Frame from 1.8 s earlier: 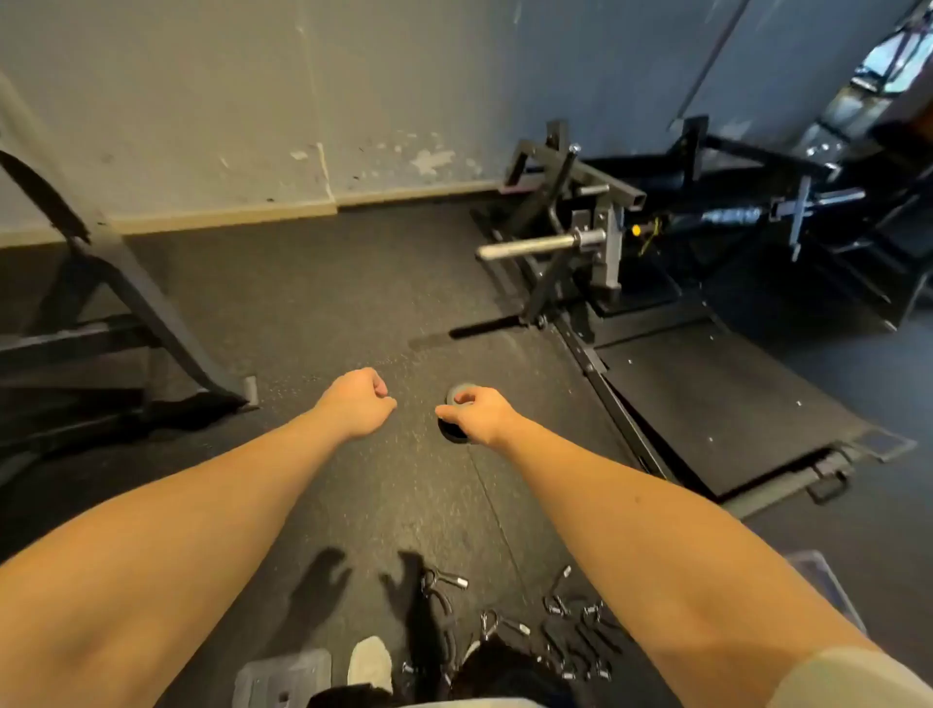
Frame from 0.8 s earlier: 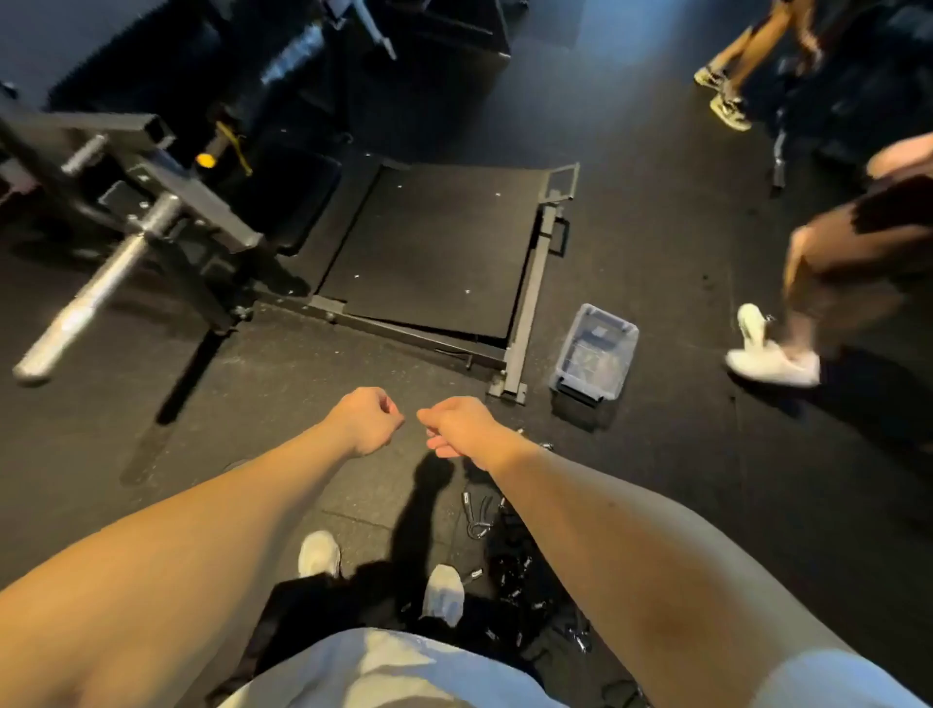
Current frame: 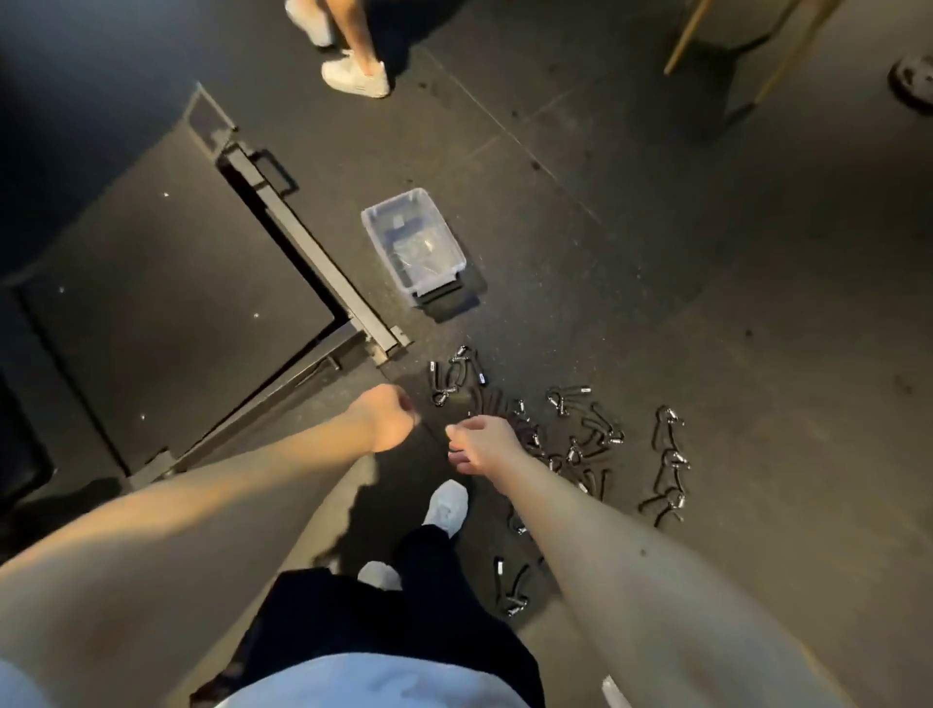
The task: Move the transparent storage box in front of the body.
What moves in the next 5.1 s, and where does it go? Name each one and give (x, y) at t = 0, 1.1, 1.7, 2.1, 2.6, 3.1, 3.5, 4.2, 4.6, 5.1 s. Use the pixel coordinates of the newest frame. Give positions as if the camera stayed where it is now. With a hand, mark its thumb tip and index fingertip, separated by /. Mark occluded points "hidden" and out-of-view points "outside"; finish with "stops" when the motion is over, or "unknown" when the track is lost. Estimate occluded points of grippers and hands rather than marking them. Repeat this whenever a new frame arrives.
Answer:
black grip strengthener: (440, 384) (440, 384) (440, 384) (440, 384) (440, 384) (441, 385) (435, 384) (456, 353) (460, 338) (444, 279)
left hand: (411, 417)/(410, 425) (430, 368)/(428, 373) (445, 353)/(445, 353) (453, 346)/(452, 347) (437, 364)/(443, 360) (429, 368)/(437, 362) (421, 380)/(428, 370) (442, 359)/(440, 349) (450, 356)/(450, 348) (405, 275)/(385, 267)
right hand: (448, 431)/(453, 432) (445, 388)/(444, 387) (454, 375)/(455, 373) (460, 357)/(463, 354) (465, 378)/(466, 373) (455, 386)/(468, 382) (436, 402)/(448, 397) (452, 347)/(448, 354) (457, 324)/(463, 332) (437, 278)/(448, 277)

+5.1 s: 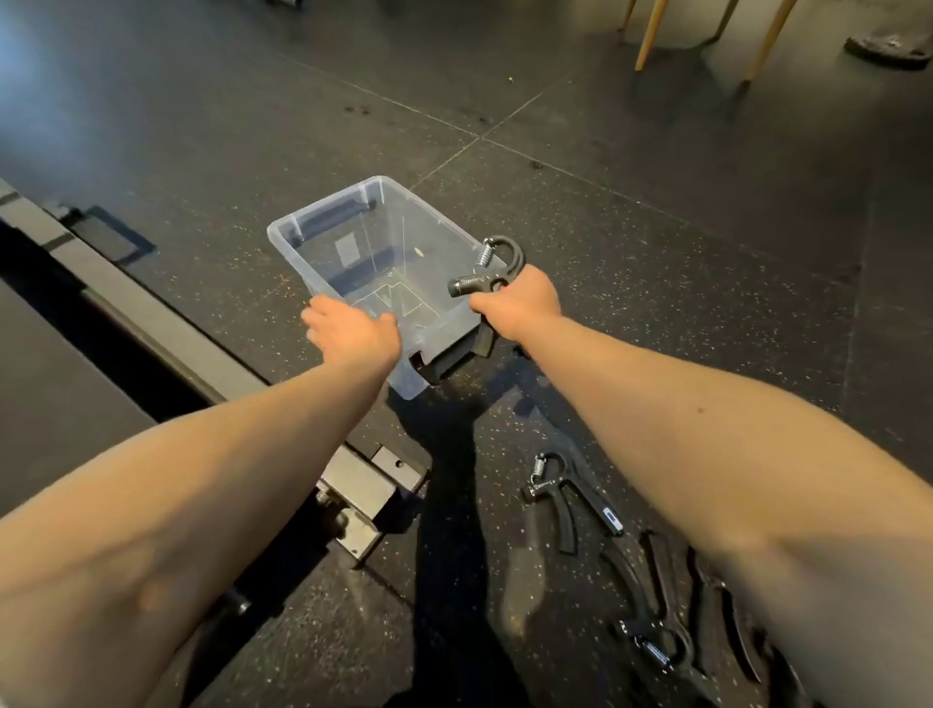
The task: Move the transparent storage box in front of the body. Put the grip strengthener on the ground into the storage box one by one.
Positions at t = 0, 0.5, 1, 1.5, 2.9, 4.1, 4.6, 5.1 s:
transparent storage box: (382, 274) (437, 271) (567, 415) (561, 645) outside stops
black grip strengthener: (494, 288) (542, 287) (680, 454) (686, 673) outside (464, 626) (472, 631) (476, 627)
left hand: (387, 316)/(334, 311) (399, 338)/(383, 315) (474, 504)/(456, 448) (465, 675)/outside outside outside/(430, 643) (426, 651)/(430, 605) (428, 665)/(431, 608)
right hand: (468, 298)/(492, 294) (514, 300)/(540, 298) (637, 477)/(670, 473) (663, 691)/(690, 676) outside (437, 623)/(447, 623) unknown

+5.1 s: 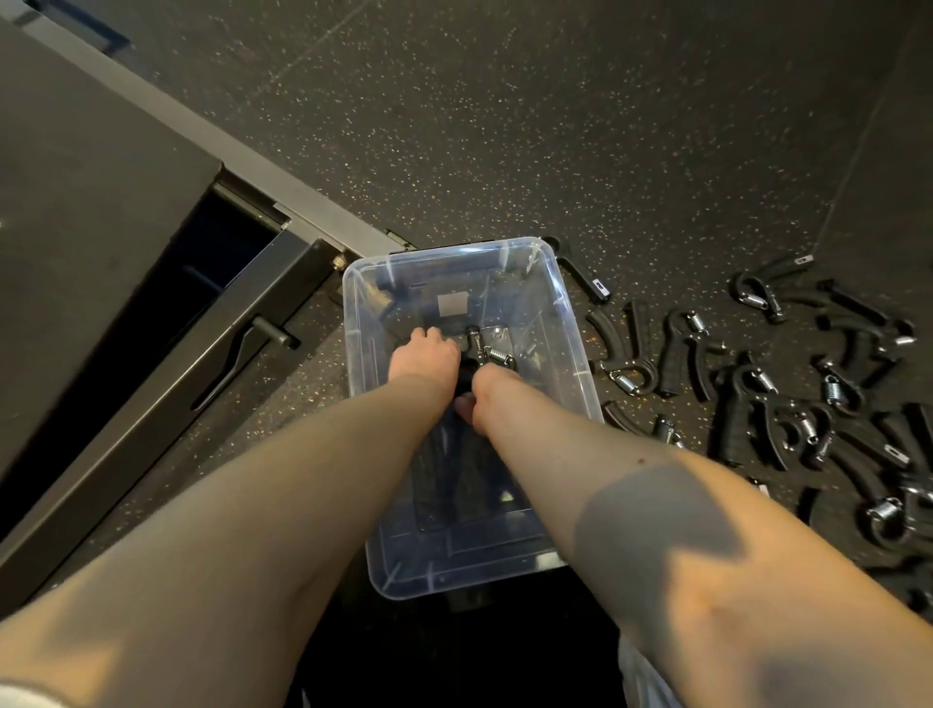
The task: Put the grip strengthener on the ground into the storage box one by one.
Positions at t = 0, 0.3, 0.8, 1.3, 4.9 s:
black grip strengthener: (650, 429) (650, 429) (650, 429) (650, 429) (468, 372)
left hand: (440, 377)/(440, 343) (466, 374)/(457, 351) (724, 431)/(709, 406) (645, 481)/(621, 443) (439, 377)/(427, 405)
right hand: (467, 382)/(465, 387) (498, 349)/(479, 341) (755, 434)/(748, 436) (688, 467)/(700, 471) (485, 388)/(517, 378)

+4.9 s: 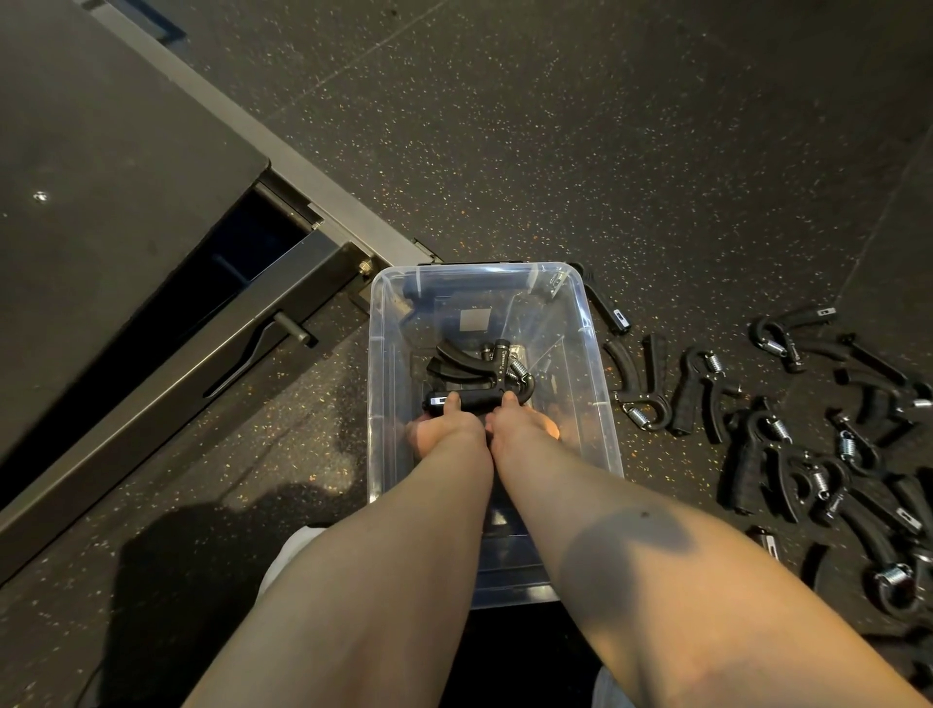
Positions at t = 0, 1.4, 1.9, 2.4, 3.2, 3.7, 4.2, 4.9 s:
black grip strengthener: (793, 562) (793, 562) (777, 596) (793, 610) (732, 396) (513, 369) (493, 383) (481, 382)
left hand: (453, 391)/(437, 417) (798, 489)/(752, 476) (794, 569)/(788, 523) (795, 594)/(782, 540) (694, 443)/(657, 424) (479, 413)/(461, 415) (467, 409)/(444, 406) (447, 425)/(438, 408)
right hand: (497, 406)/(528, 399) (814, 494)/(825, 515) (817, 625)/(828, 643) (833, 648)/(864, 667) (785, 445)/(767, 452) (555, 400)/(563, 409) (525, 401)/(514, 409) (509, 395)/(503, 397)

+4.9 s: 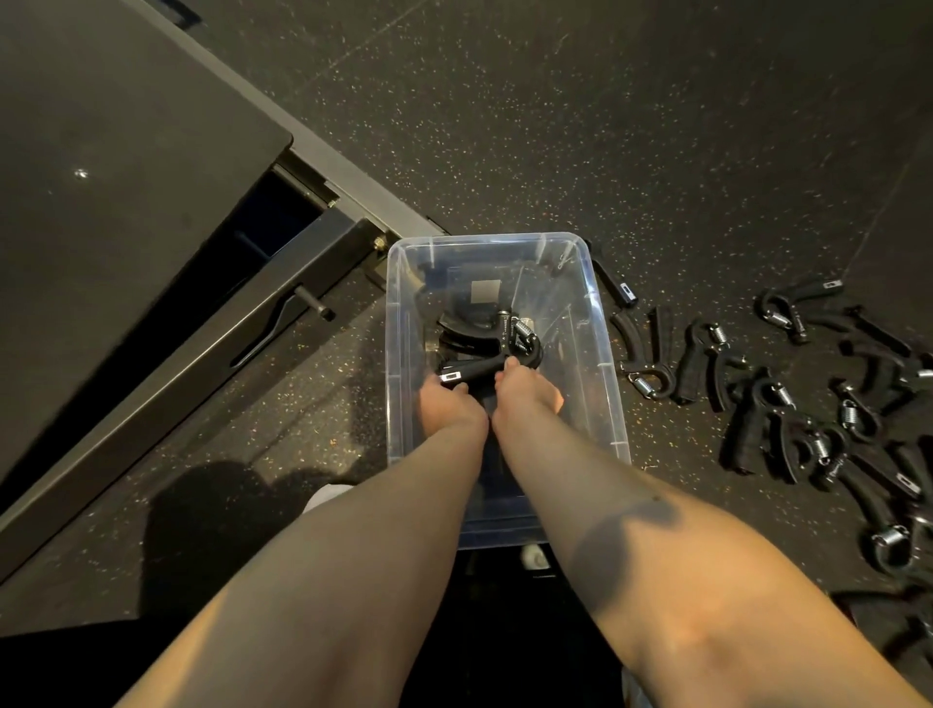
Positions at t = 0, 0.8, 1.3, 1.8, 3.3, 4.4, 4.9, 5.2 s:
black grip strengthener: (761, 423) (761, 423) (761, 423) (761, 423) (795, 403) (500, 346) stops
left hand: (459, 391)/(451, 375) (448, 382)/(442, 363) (449, 376)/(447, 358) (489, 357)/(479, 369) (764, 425)/(757, 406) (462, 341)/(476, 337) (469, 366)/(479, 294) (472, 364)/(475, 308)
right hand: (518, 362)/(513, 365) (517, 393)/(544, 345) (503, 401)/(528, 347) (518, 387)/(529, 380) (782, 459)/(803, 462) (534, 382)/(511, 322) (528, 356)/(510, 303) (530, 334)/(515, 308)

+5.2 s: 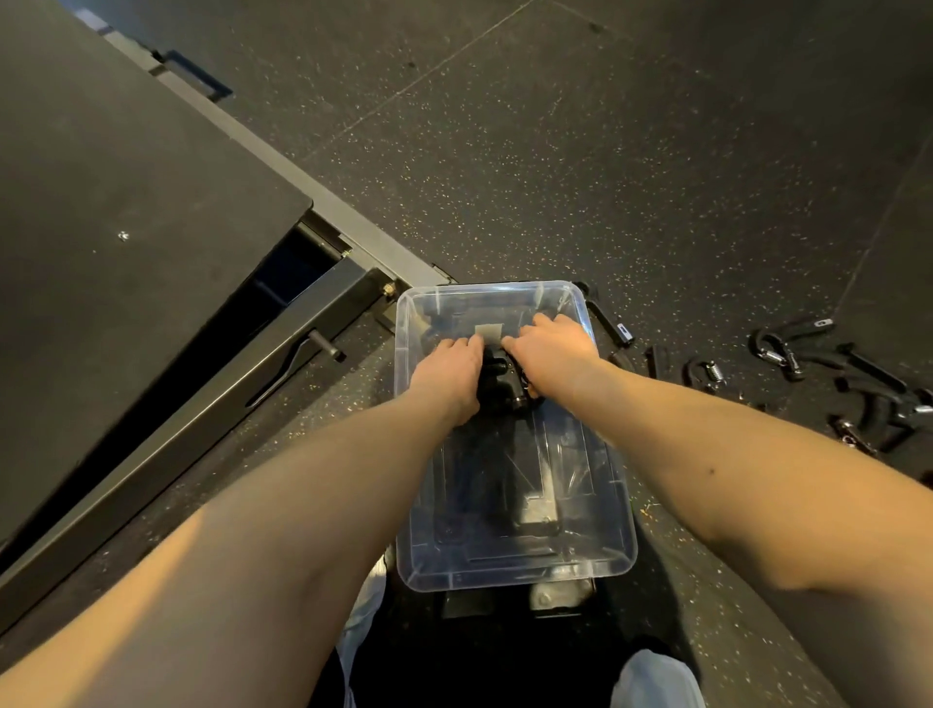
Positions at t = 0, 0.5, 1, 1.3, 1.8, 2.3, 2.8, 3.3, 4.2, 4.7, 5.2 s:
black grip strengthener: (503, 380) (504, 383) (501, 381) (514, 382) (500, 368) (487, 396) (505, 369) (512, 365) (493, 377) stops
left hand: (475, 404)/(478, 350) (484, 401)/(474, 343) (472, 403)/(447, 338) (499, 410)/(460, 351) (494, 402)/(428, 323) (479, 453)/(431, 363) (455, 368)/(448, 397) (482, 398)/(458, 375) (466, 399)/(447, 378) stops
right hand: (531, 375)/(516, 350) (538, 370)/(529, 361) (539, 373)/(527, 363) (540, 361)/(526, 349) (585, 350)/(560, 342) (546, 436)/(568, 364) (567, 400)/(557, 401) (544, 408)/(577, 354) (527, 431)/(535, 378) (528, 405)/(549, 405) (518, 398)/(531, 407)

